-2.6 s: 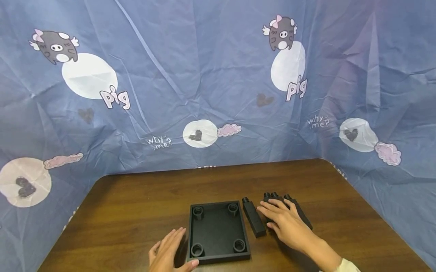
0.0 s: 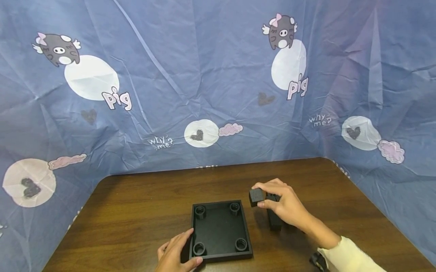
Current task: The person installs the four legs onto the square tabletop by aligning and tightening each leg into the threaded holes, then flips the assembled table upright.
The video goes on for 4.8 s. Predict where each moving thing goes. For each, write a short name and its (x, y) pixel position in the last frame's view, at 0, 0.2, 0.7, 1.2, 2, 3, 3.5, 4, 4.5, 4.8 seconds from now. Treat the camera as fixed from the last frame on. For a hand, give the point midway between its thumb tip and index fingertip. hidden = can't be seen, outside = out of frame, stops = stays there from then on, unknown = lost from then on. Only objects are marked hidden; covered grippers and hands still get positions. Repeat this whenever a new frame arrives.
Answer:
black square table leg: (255, 199) (255, 195) (251, 189) (241, 191) (221, 193) (203, 196) (199, 198) (199, 201) stops
right hand: (251, 193) (251, 188) (248, 180) (237, 181) (217, 183) (200, 186) (196, 188) (195, 190) (192, 189) (189, 193)

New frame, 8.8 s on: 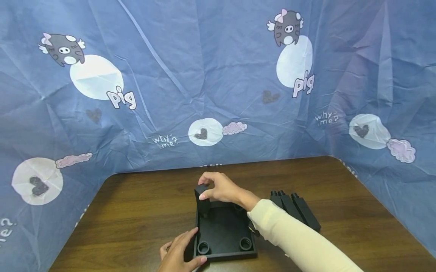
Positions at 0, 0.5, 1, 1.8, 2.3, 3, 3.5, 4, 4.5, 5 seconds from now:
right hand: (198, 189) (197, 188) (198, 188) (198, 185) (198, 187) (198, 187) (211, 183) (224, 183) (240, 186) (259, 197)

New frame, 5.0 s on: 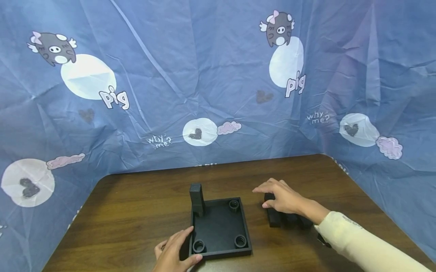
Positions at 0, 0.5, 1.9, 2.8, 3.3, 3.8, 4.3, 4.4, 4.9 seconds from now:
black square table leg: (272, 210) (273, 210) (267, 209) (264, 190) (262, 190) (247, 188) (236, 191) (235, 191) (234, 195)
right hand: (253, 196) (268, 209) (261, 213) (258, 177) (256, 176) (242, 175) (231, 177) (230, 177) (227, 182)

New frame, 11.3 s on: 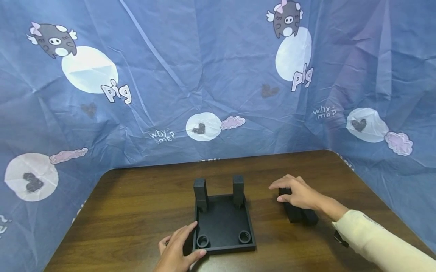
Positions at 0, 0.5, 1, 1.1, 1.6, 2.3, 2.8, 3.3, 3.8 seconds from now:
black square table leg: (291, 206) (291, 206) (290, 205) (290, 204) (287, 203) (284, 204) (274, 193) (269, 192) (256, 202)
right hand: (267, 191) (280, 197) (288, 208) (288, 209) (286, 212) (279, 207) (270, 184) (266, 181) (253, 190)

